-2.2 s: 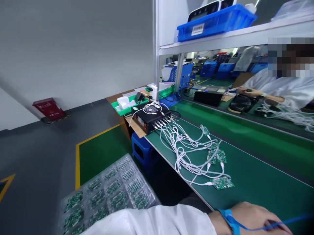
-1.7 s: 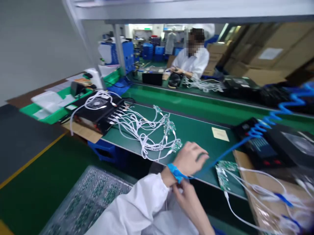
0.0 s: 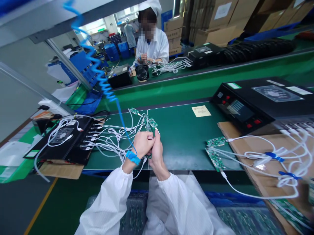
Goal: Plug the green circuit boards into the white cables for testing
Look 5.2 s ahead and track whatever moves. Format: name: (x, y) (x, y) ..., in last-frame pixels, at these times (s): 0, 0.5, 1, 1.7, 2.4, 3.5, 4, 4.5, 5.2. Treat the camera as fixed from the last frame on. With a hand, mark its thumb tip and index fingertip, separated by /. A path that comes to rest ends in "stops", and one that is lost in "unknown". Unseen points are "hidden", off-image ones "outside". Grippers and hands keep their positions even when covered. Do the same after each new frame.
green circuit board: (153, 148) (153, 146) (153, 144) (161, 138) hidden hidden hidden hidden hidden
green circuit board: (153, 123) (153, 123) (153, 123) (153, 123) (153, 123) (154, 116) (158, 115) (161, 114) (164, 110)
left hand: (155, 137)/(147, 142) (159, 129)/(149, 141) (156, 127)/(149, 140) (154, 133)/(150, 142) (156, 140)/(155, 145) (148, 114)/(147, 117) (153, 115)/(154, 124) (155, 123)/(158, 129) (157, 122)/(159, 130)
right hand: (155, 129)/(150, 141) (160, 128)/(150, 137) (155, 126)/(149, 138) (168, 125)/(166, 135) (162, 121)/(167, 128) (152, 117)/(152, 115) (154, 114)/(155, 119) (157, 110)/(155, 114) (164, 106)/(162, 108)

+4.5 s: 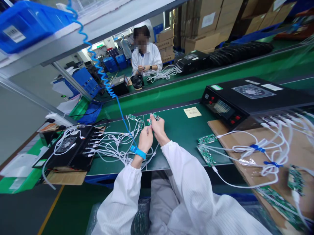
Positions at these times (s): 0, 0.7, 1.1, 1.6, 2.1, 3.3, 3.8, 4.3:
green circuit board: hidden hidden (145, 135) (143, 133) (142, 129) (145, 129) (143, 132) (146, 125)
left hand: (150, 127)/(153, 132) (151, 126)/(154, 132) (143, 128)/(144, 133) (140, 130)/(140, 128) (136, 127)/(137, 127) (145, 135)/(144, 138) (142, 136)/(141, 133) (143, 136)/(144, 135)
right hand: (151, 114)/(150, 119) (157, 110)/(156, 112) (151, 118)/(153, 115) (147, 122)/(147, 120) (140, 131)/(140, 127) (144, 124)/(145, 125) unknown

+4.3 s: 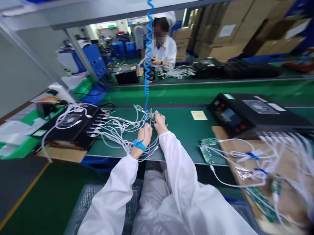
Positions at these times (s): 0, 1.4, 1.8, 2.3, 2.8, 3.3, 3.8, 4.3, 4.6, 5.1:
green circuit board: hidden (150, 111) (150, 114) (149, 113) (149, 116) (146, 114) (158, 111) hidden hidden hidden
bunch of white cables: (120, 133) (119, 131) (121, 130) (122, 131) (121, 131) (118, 131) (133, 139) (133, 139) (133, 139) (131, 140)
left hand: (149, 127)/(149, 127) (147, 108)/(147, 112) (148, 110)/(143, 111) (146, 111)/(143, 112) (144, 120)/(143, 119) (141, 120)/(142, 121) (144, 123)/(145, 121) (137, 106)/(134, 107) (132, 106)/(132, 105) (134, 103)/(134, 109)
right hand: (156, 109)/(155, 110) (147, 113)/(148, 109) (146, 114)/(145, 111) (144, 114)/(144, 113) (149, 110)/(151, 110) (148, 108)/(147, 110) (160, 106)/(162, 108) (155, 103)/(157, 100) (141, 104)/(144, 102) (135, 105)/(134, 102)

